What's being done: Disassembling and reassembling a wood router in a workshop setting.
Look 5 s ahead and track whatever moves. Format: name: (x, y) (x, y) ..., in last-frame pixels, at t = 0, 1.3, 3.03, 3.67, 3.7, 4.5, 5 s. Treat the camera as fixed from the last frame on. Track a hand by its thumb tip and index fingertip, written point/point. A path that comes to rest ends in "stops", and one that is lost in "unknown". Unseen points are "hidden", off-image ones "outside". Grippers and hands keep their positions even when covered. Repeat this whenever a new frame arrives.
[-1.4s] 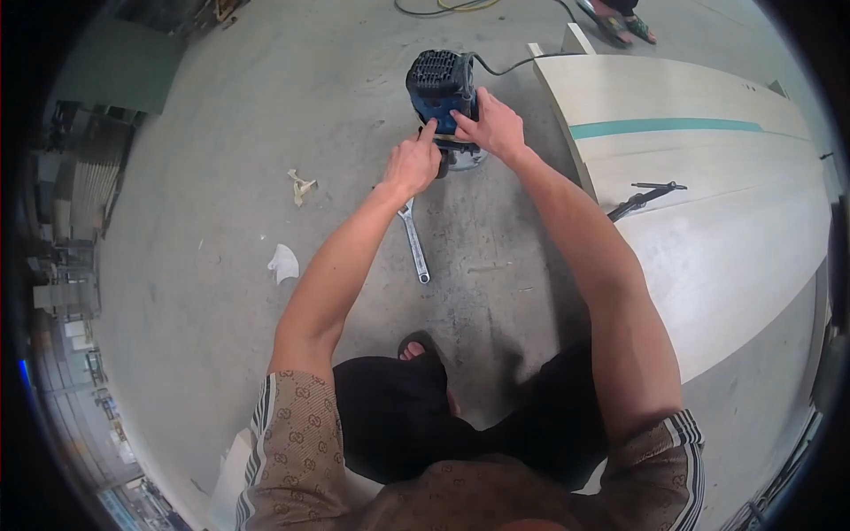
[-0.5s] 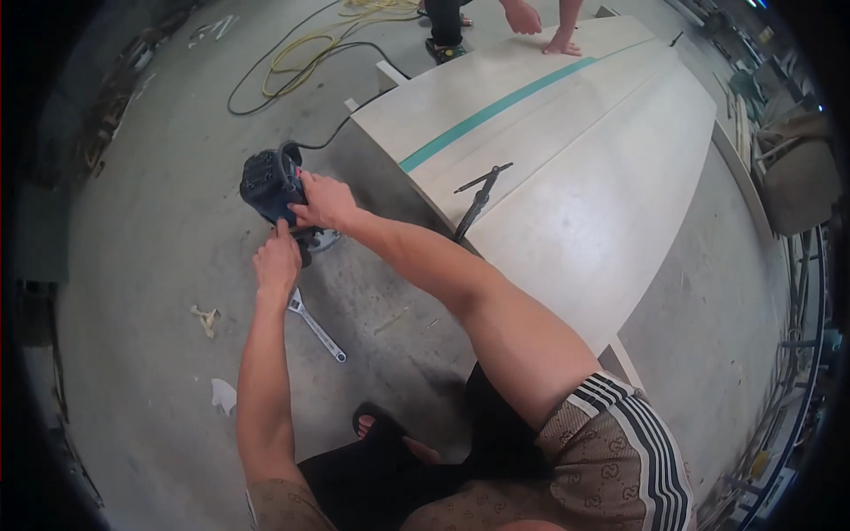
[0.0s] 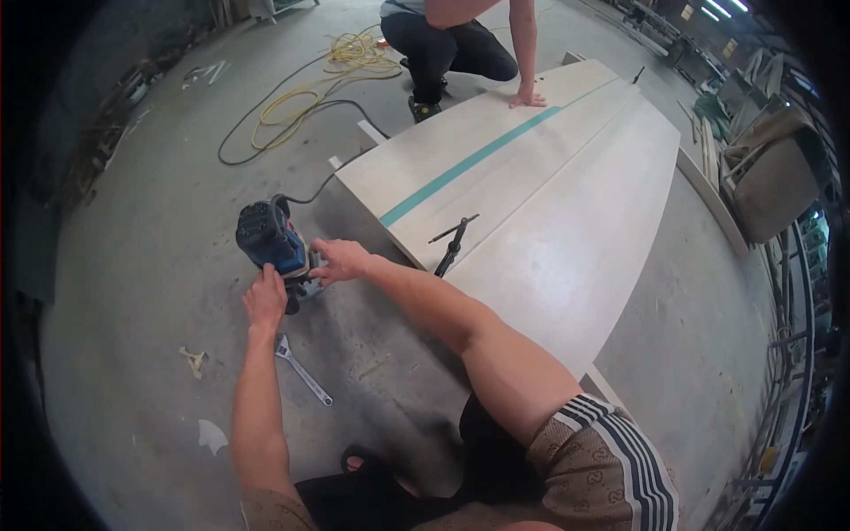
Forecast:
small dark metal collet nut: hidden (266, 276) (271, 279) (270, 276) (270, 275) (333, 259) (345, 267)
left hand: (276, 274)/(270, 273) (270, 274)/(268, 266) (276, 273)/(271, 266) (275, 270)/(271, 265) (275, 270)/(271, 265) (338, 261)/(330, 260) (335, 255)/(344, 261)
right hand: (310, 275)/(311, 244) (351, 289)/(350, 280) (353, 292)/(350, 278) (356, 291)/(350, 277) (356, 290)/(350, 276) (332, 265)/(332, 262) (343, 264)/(342, 258)

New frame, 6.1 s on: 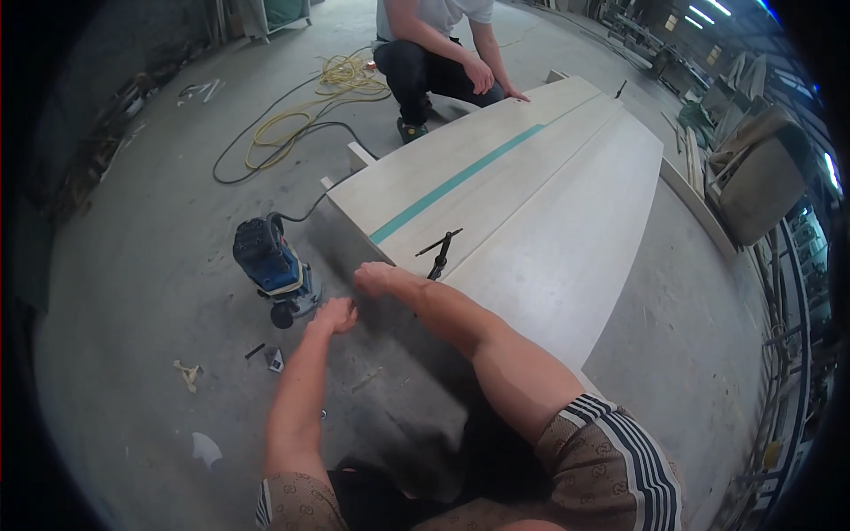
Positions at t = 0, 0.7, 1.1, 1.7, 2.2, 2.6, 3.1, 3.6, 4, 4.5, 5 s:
right hand: (366, 291)/(365, 291) (368, 287)/(364, 288) (371, 293)/(368, 294) (377, 298)/(377, 293) (377, 302)/(376, 299) (386, 297)/(374, 295) (382, 300)/(378, 295) (380, 288)/(378, 289) (377, 290)/(375, 287) (365, 292)/(373, 285) (364, 286)/(371, 282)

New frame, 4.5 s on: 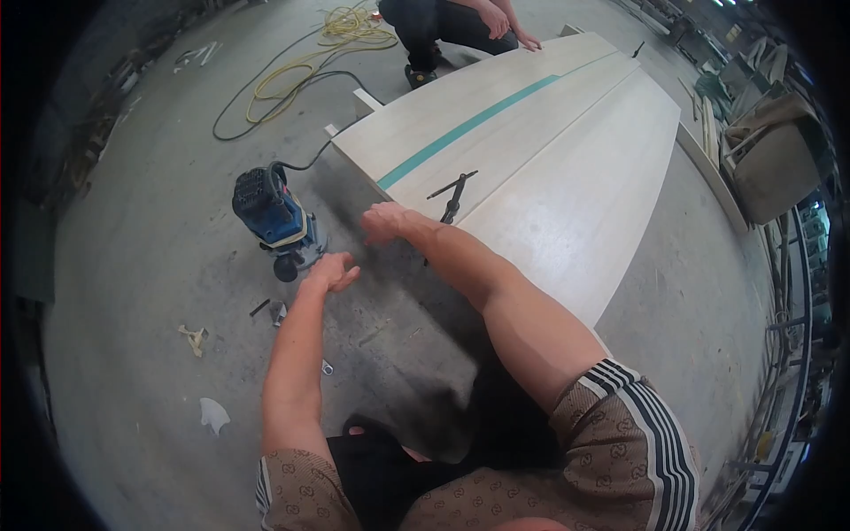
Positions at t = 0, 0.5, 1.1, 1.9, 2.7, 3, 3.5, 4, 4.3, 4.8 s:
right hand: (369, 242)/(376, 235) (368, 237)/(374, 232) (366, 243)/(373, 237) (373, 244)/(381, 241) (375, 238)/(375, 235) (375, 237)/(375, 236) (376, 230)/(374, 232) (378, 236)/(376, 234) (375, 237)/(375, 232) (375, 225)/(374, 225)

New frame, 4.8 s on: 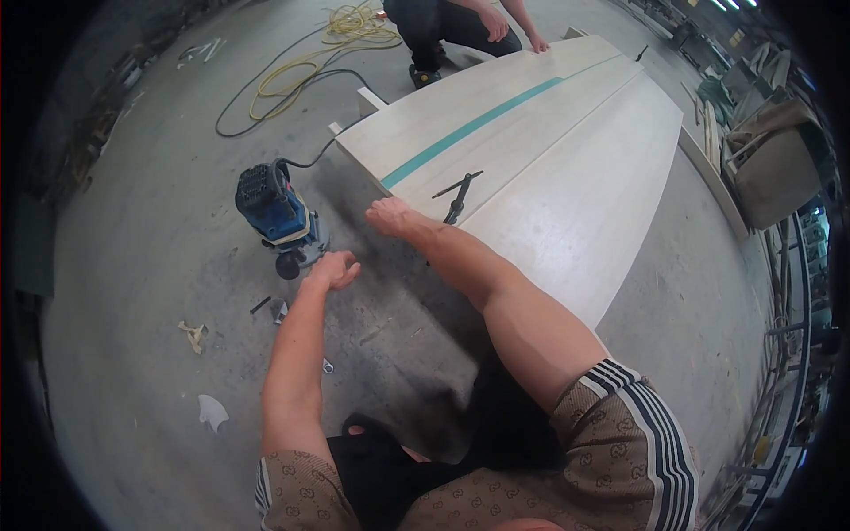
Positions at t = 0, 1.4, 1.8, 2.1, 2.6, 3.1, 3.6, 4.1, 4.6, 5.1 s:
right hand: (380, 223)/(379, 223) (373, 218)/(372, 219) (377, 223)/(370, 222) (377, 224)/(368, 222) (378, 223)/(371, 223) (378, 228)/(376, 229) (387, 234)/(382, 235) (392, 244)/(384, 240) (370, 251)/(382, 248) (387, 239)/(379, 234)

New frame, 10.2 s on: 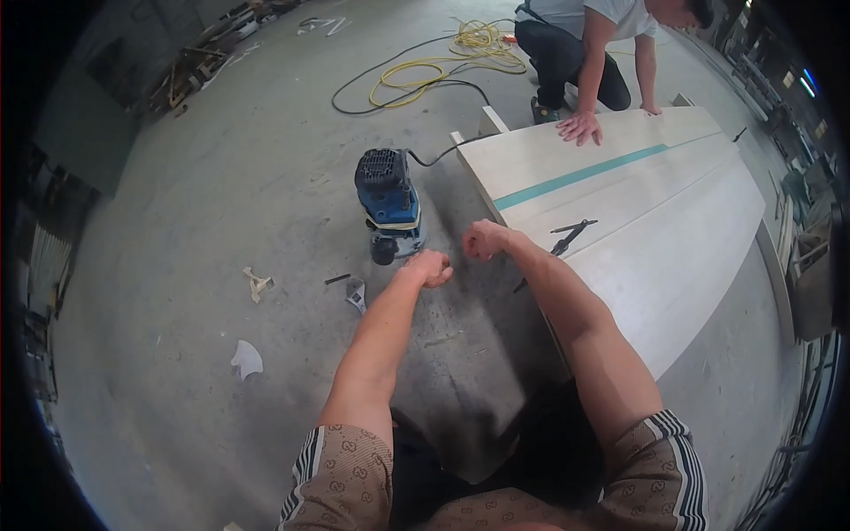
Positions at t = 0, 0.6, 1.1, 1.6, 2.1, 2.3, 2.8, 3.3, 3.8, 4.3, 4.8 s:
right hand: (482, 262)/(470, 257) (481, 258)/(472, 254) (478, 257)/(470, 251) (480, 257)/(469, 252) (475, 252)/(469, 248) (477, 253)/(473, 250) (479, 254)/(474, 253) (478, 254)/(474, 251) (480, 255)/(476, 255) (467, 248)/(463, 248) (472, 250)/(468, 251)

